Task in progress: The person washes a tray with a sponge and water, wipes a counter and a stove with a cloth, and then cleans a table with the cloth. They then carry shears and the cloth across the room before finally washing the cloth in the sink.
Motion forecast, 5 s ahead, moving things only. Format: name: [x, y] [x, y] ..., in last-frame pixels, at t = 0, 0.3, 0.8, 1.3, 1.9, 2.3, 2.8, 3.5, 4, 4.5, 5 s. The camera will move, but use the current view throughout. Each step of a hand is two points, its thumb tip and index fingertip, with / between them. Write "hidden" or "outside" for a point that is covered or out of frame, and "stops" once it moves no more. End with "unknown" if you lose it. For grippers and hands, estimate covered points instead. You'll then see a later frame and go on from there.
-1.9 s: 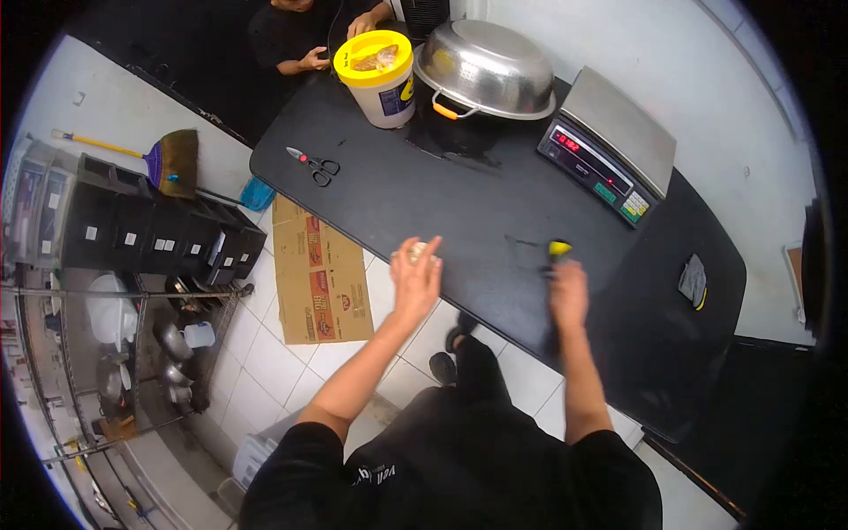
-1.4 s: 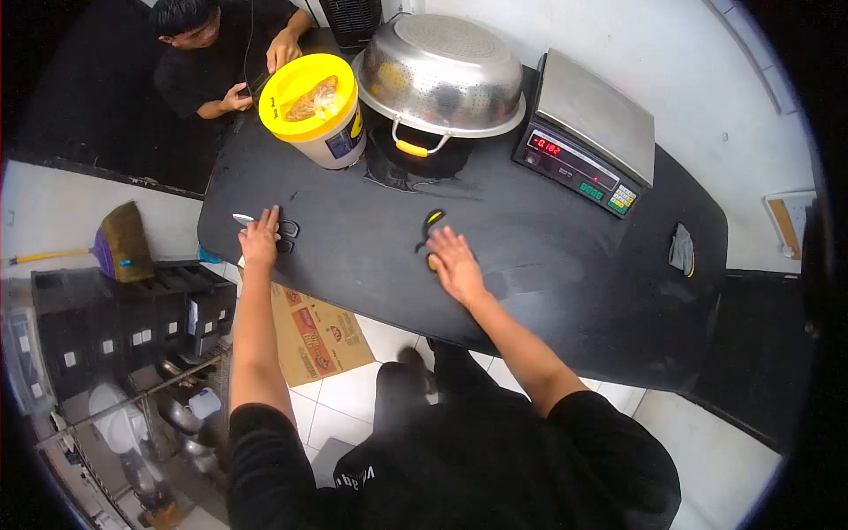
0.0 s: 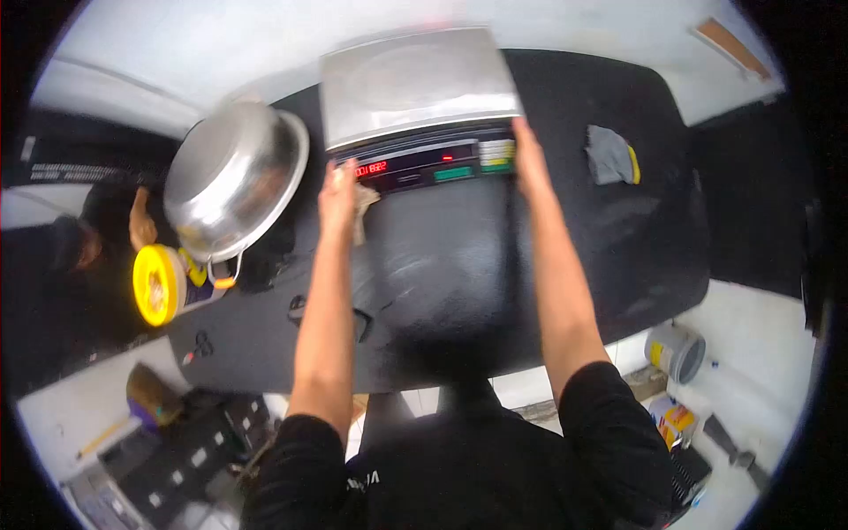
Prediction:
yellow and grey cloth: [331, 318] [331, 318] [331, 318] [331, 318] [380, 122] [345, 125] [383, 204] [312, 260] [262, 305] [268, 327] [242, 265]
crumpled beige paper towel: [360, 205] [429, 182] [438, 259] [530, 256] stops
digital weighing scale: [421, 106] [489, 91] [483, 106] stops
large steel colander: [236, 179] [236, 179] [236, 179] [236, 179] [238, 180] [241, 174] [252, 169] [290, 152] [296, 160] stops
plastic tub with yellow lid: [172, 282] [172, 282] [172, 282] [172, 282] [172, 282] [172, 282] [172, 282] [172, 282] [155, 290] [151, 302] [151, 302]
left hand: [353, 157]/[336, 160] [435, 139]/[400, 132] [418, 267]/[406, 240] [209, 283]/[213, 260] [198, 244]/[202, 238] [202, 236]/[206, 231] [230, 225]/[233, 217] [293, 211]/[287, 199] [197, 293]/[188, 273] [229, 332]/[227, 322] [217, 247]/[204, 226]
right hand: [524, 114]/[515, 120] [586, 117]/[575, 119] [412, 256]/[410, 229] [371, 307]/[378, 277] [383, 122]/[384, 97] [323, 141]/[321, 126] [342, 203]/[340, 193] [341, 223]/[345, 206] [228, 295]/[229, 283] [246, 326]/[247, 297] [244, 243]/[220, 224]

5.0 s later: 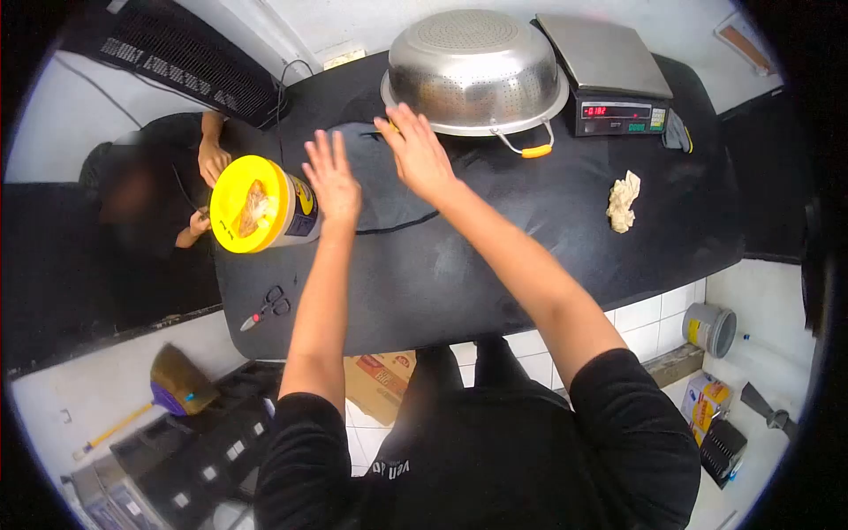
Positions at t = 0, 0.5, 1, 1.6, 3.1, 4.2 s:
yellow and grey cloth: [378, 183] [372, 168] [374, 175] [379, 178] [380, 189] [343, 185]
left hand: [347, 161]/[342, 131] [395, 165]/[385, 142] [345, 181]/[333, 157] [351, 143]/[340, 126] [396, 191]/[391, 166] [349, 177]/[327, 156]
right hand: [404, 146]/[384, 119] [403, 209]/[403, 182] [406, 217]/[405, 192] [392, 161]/[388, 154] [407, 259]/[405, 253] [486, 255]/[485, 249]

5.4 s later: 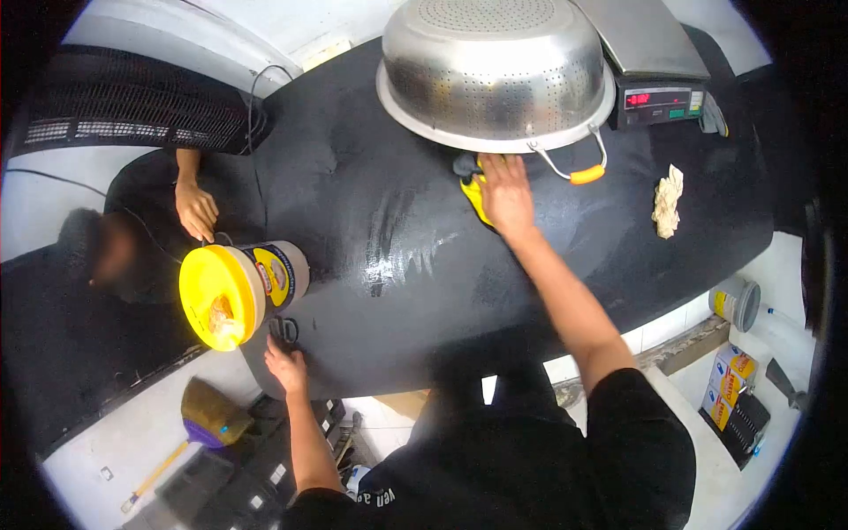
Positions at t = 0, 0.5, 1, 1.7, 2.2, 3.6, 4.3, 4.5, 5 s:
yellow and grey cloth: [477, 185] [343, 247] [402, 253] [534, 172] [326, 333] [677, 275] [773, 248] [761, 322] [739, 408]
plastic tub with yellow lid: [238, 291] [240, 291] [279, 229] [339, 140] stops
black and red kitchen shears: [281, 333] [270, 331] [324, 283] [306, 387] [458, 516] [755, 276] [791, 226] hidden hidden
left hand: [291, 351]/[269, 333] [238, 323]/[241, 313] [276, 262]/[284, 247] [252, 260]/[257, 240] [361, 326]/[356, 305] [632, 202]/[647, 177] [700, 176]/[693, 154] [777, 232]/[776, 215] [787, 357]/[789, 351]
right hand: [467, 168]/[474, 147] [340, 294]/[328, 277] [400, 279]/[392, 268] [524, 186]/[528, 170] [345, 348]/[341, 335] [672, 300]/[671, 290] [770, 259]/[771, 254] [768, 315]/[765, 315] [745, 404]/[742, 402]

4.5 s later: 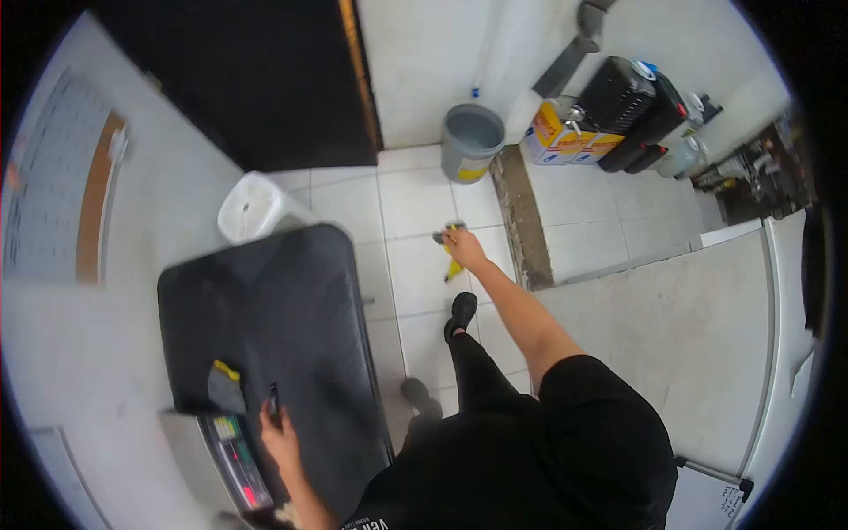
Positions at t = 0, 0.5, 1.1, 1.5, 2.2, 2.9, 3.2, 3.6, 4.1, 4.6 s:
yellow and grey cloth: [452, 252] [591, 217] [647, 218] [597, 229] [564, 223] [562, 198] [631, 162] [689, 146] [737, 175] [758, 189]
black and red kitchen shears: [274, 404] [511, 143] [526, 117] [504, 125] [478, 115] [478, 108] [500, 112] [621, 124] [709, 119] [749, 149]
left hand: [283, 409]/[268, 402] [515, 148]/[506, 139] [520, 114]/[517, 105] [494, 127]/[496, 110] [467, 109]/[487, 103] [471, 105]/[483, 101] [504, 116]/[500, 113] [624, 127]/[619, 125] [711, 122]/[709, 120] [751, 150]/[749, 151]
right hand: [441, 237]/[444, 234] [587, 201]/[584, 203] [645, 204]/[646, 211] [601, 218]/[600, 225] [570, 208]/[569, 217] [572, 185]/[569, 193] [643, 158]/[638, 161] [695, 140]/[689, 142] [743, 175]/[738, 176] [763, 192]/[758, 190]

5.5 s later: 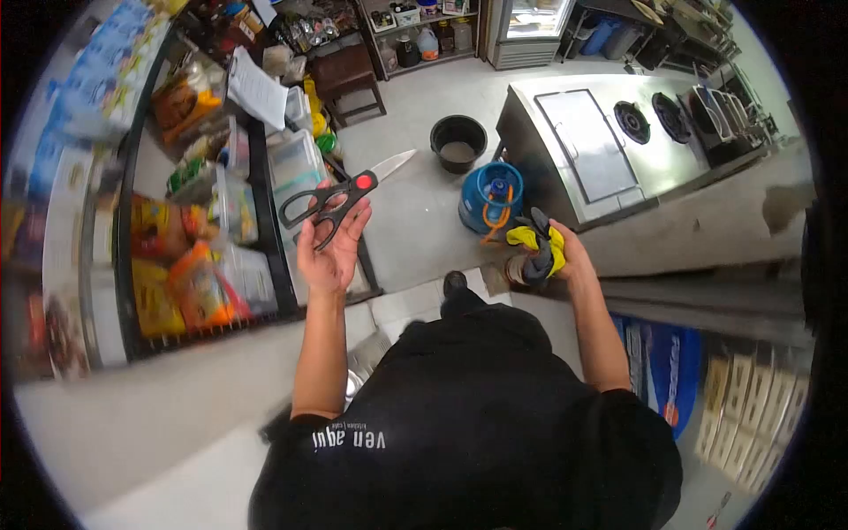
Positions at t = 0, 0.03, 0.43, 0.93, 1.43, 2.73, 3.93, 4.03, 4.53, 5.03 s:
yellow and grey cloth: [538, 246] [537, 231] [492, 91] [467, 53] outside [662, 37] [722, 63] [724, 65] [737, 74] [757, 103]
black and red kitchen shears: [342, 197] [339, 180] [348, 86] outside outside outside [714, 25] [714, 26] [717, 33] hidden
left hand: [302, 216]/[326, 179] [304, 196]/[325, 164] [313, 80]/[348, 75] outside outside [641, 2]/[641, 4] [703, 29]/[701, 30] [707, 31]/[706, 32] [700, 32]/[699, 31] [723, 56]/[723, 53]
right hand: [549, 217]/[531, 222] [547, 201]/[530, 207] [502, 67]/[486, 77] [482, 44]/[469, 43] outside [671, 40]/[666, 37] [727, 66]/[724, 63] [730, 68]/[726, 66] [741, 77]/[739, 75] [761, 106]/[760, 105]

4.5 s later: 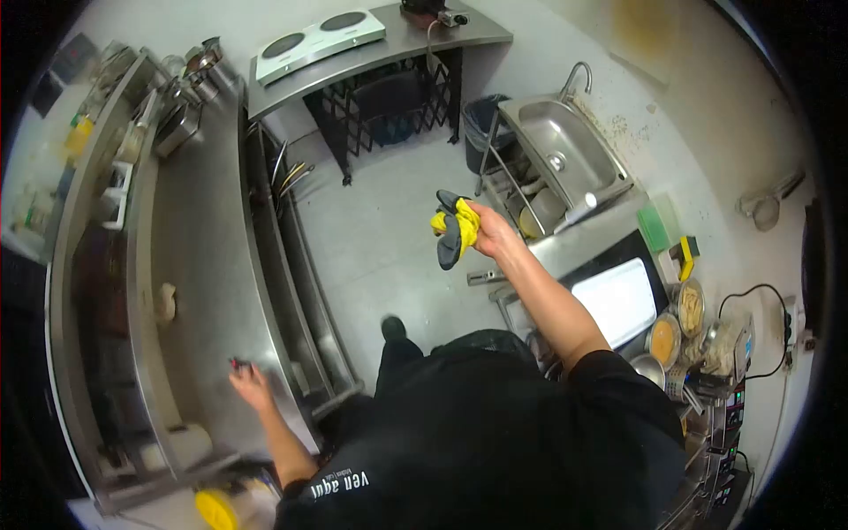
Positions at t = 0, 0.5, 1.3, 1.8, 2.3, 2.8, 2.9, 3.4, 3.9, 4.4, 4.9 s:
yellow and grey cloth: [454, 227] [539, 116] [576, 105] [568, 104] [565, 115] [573, 123] [574, 120] [572, 118] [564, 113] stops
black and red kitchen shears: [238, 366] hidden hidden [357, 164] [357, 164] hidden hidden hidden hidden hidden hidden
left hand: [253, 364]/[248, 366] [285, 181]/[270, 172] [580, 97]/[578, 91] [573, 108]/[578, 110] [577, 113]/[589, 120] [576, 116]/[583, 117] [575, 115]/[582, 117] [580, 113]/[582, 122] [564, 119]/[564, 118] [553, 146]/[560, 152] [559, 116]/[566, 111]
right hand: [467, 198]/[450, 203] [557, 102]/[544, 103] [588, 94]/[590, 108] [585, 105]/[581, 107] [580, 110]/[580, 114] [584, 141]/[578, 141] [584, 131]/[579, 124] [580, 113]/[583, 118] [563, 109]/[558, 111] [556, 123]/[556, 131] [583, 109]/[585, 112]

